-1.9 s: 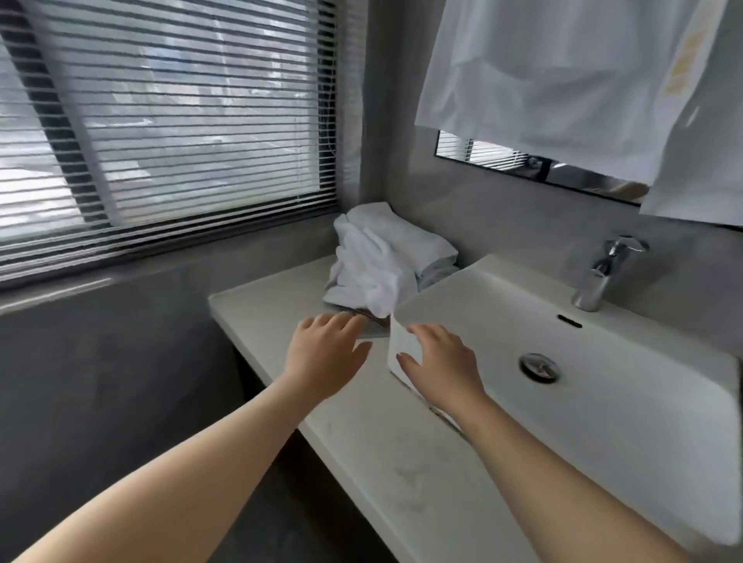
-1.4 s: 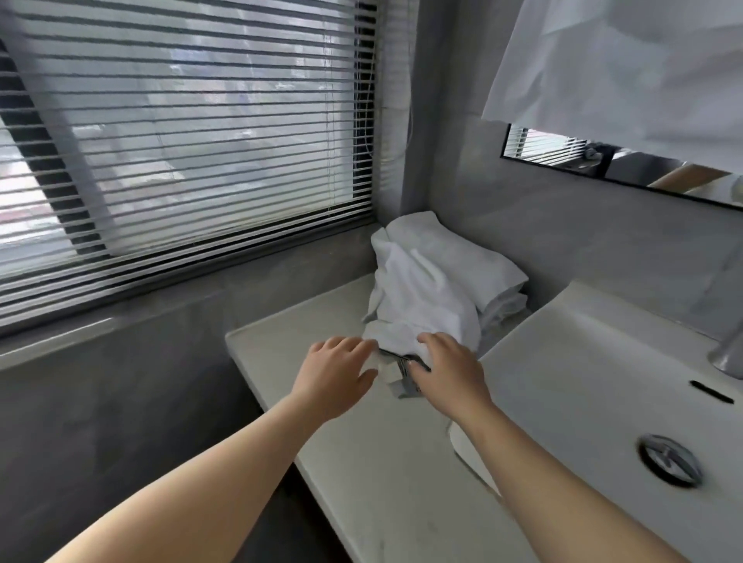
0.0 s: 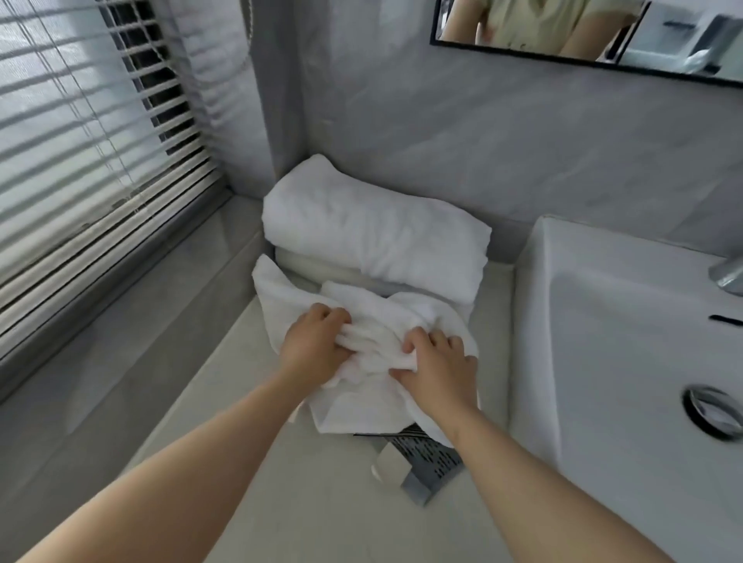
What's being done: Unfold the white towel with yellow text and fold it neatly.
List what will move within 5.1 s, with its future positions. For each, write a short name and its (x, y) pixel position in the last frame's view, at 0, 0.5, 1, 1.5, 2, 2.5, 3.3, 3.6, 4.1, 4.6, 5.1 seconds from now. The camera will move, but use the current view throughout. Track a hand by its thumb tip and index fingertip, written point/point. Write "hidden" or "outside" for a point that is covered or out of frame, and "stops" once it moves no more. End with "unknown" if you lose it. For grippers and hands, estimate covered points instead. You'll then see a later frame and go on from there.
white towel with yellow text: (369, 354) (390, 338) (702, 425) outside hidden outside outside outside outside outside outside
left hand: (345, 338)/(344, 321) (365, 287)/(358, 282) (699, 341)/(712, 332) unknown
right hand: (391, 360)/(407, 345) (408, 317)/(450, 328) outside unknown

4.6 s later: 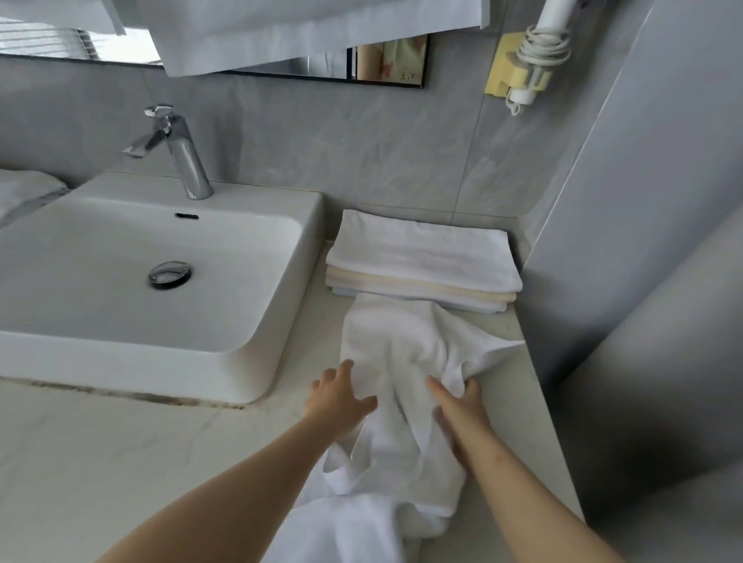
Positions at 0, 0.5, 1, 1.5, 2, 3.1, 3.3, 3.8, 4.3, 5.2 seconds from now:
white towel with yellow text: (392, 430) (390, 429) (385, 371) (376, 398) (380, 427) (392, 422) (394, 425) (405, 428) (406, 438) (403, 409)
left hand: (378, 394)/(350, 356) (384, 361)/(372, 352) (353, 263)/(344, 233) (336, 381)/(339, 361) (354, 428)/(347, 441) (366, 432)/(359, 401) (364, 419)/(346, 422) (385, 440)/(376, 381) (376, 422)/(374, 379) (378, 336)/(370, 306)
right hand: (421, 380)/(448, 375) (401, 383)/(406, 352) (437, 313)/(448, 273) (408, 390)/(421, 368) (410, 432)/(427, 431) (430, 432)/(434, 409) (448, 435)/(446, 438) (439, 427)/(446, 425) (443, 412)/(452, 404) (437, 337)/(449, 314)

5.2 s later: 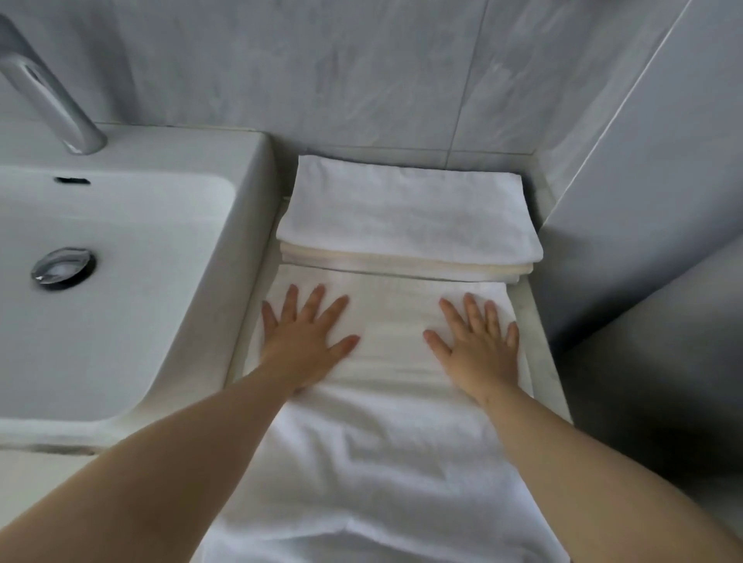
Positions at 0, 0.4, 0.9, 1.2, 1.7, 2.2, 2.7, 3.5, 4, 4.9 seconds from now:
white towel with yellow text: (389, 424) (392, 422) (386, 449) (380, 477) (370, 551) outside outside (377, 554) (397, 532) outside
left hand: (354, 333)/(343, 291) (350, 317)/(327, 277) (347, 386)/(342, 334) (350, 454)/(339, 382) outside outside outside (283, 552)/(296, 520) (229, 550)/(264, 542) outside
right hand: (430, 330)/(445, 294) (435, 314)/(460, 282) (391, 398)/(403, 352) (396, 422)/(408, 369) outside outside outside outside/(465, 540) outside outside

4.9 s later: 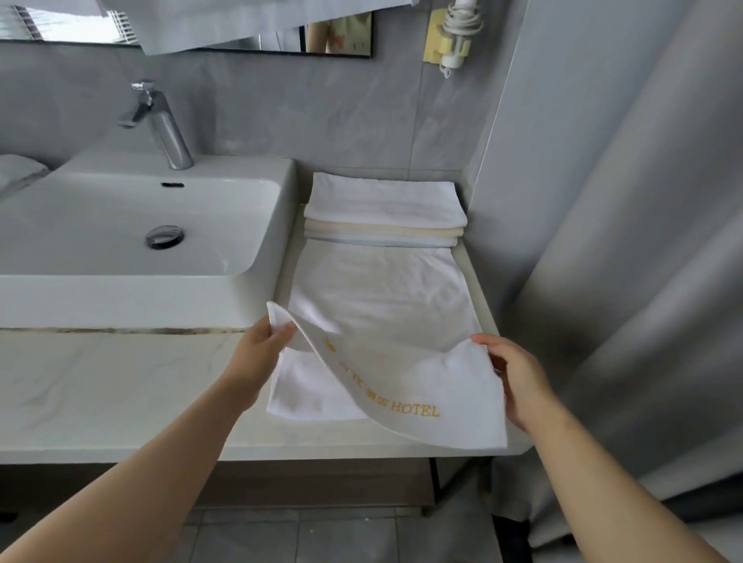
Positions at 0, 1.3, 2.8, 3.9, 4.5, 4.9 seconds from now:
white towel with yellow text: (387, 348) (383, 296) (381, 284) stops
left hand: (293, 323)/(305, 324) (297, 221)/(297, 231) (308, 252)/(308, 257) (311, 245)/(307, 244) (313, 240)/(314, 241) (314, 237)/(312, 238)
right hand: (479, 346)/(466, 336) (473, 252)/(464, 258) (444, 255)/(443, 258) (435, 249)/(439, 256) (441, 245)/(444, 257) (444, 243)/(446, 244)

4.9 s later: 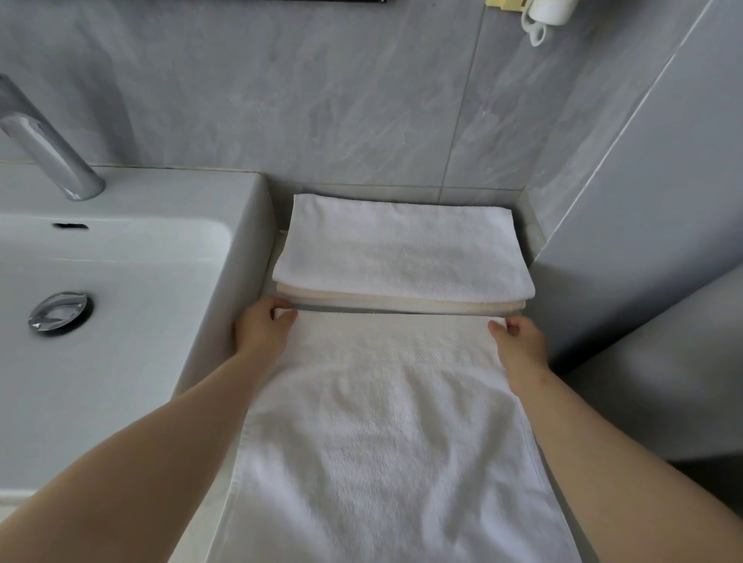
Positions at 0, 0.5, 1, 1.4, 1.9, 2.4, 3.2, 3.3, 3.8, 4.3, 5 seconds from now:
white towel with yellow text: (392, 439) (391, 479) (394, 533) (393, 561) outside outside outside outside outside (364, 536) (376, 432)
left hand: (291, 308)/(289, 305) (286, 413)/(267, 369) (256, 546)/(224, 497) outside outside/(205, 542) outside/(295, 529) outside/(337, 535) outside/(333, 562) outside (307, 485)/(312, 461) (300, 332)/(283, 333)
right hand: (492, 319)/(495, 321) (502, 419)/(515, 406) outside outside outside outside outside outside outside (498, 526)/(494, 504) (513, 372)/(513, 375)

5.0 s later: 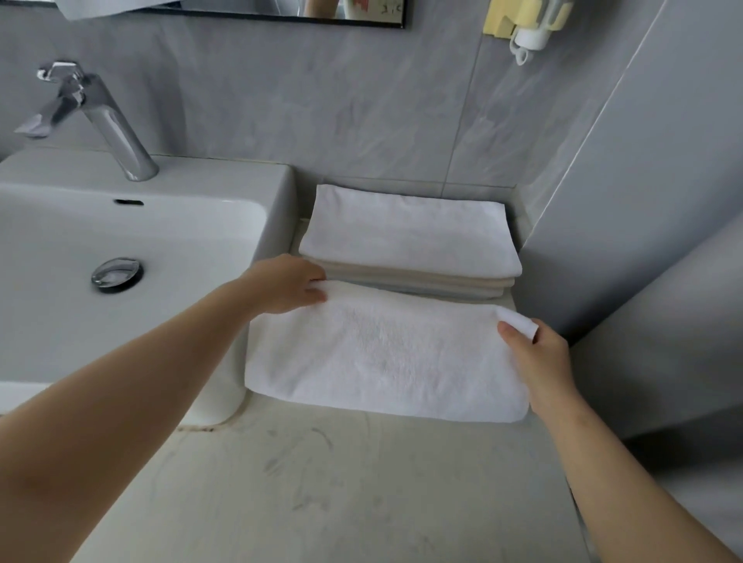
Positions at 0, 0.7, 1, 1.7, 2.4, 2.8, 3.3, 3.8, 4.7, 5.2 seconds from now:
white towel with yellow text: (389, 354) (387, 346) (389, 356) (403, 427) (398, 432) (393, 440) (391, 444) (394, 450) (406, 410) (401, 402)
left hand: (325, 289)/(310, 290) (323, 289)/(320, 289) (323, 299)/(321, 292) (325, 353)/(342, 340) (326, 355)/(325, 347) (331, 358)/(337, 354) (347, 350)/(337, 364) (349, 380)/(340, 363) (322, 357)/(324, 323) (304, 384)/(297, 355)
right hand: (499, 324)/(500, 325) (478, 316)/(480, 325) (472, 322)/(484, 310) (494, 379)/(494, 362) (488, 353)/(487, 342) (473, 366)/(462, 364) (455, 365)/(450, 370) (445, 384)/(444, 374) (487, 380)/(504, 352) (491, 400)/(509, 376)

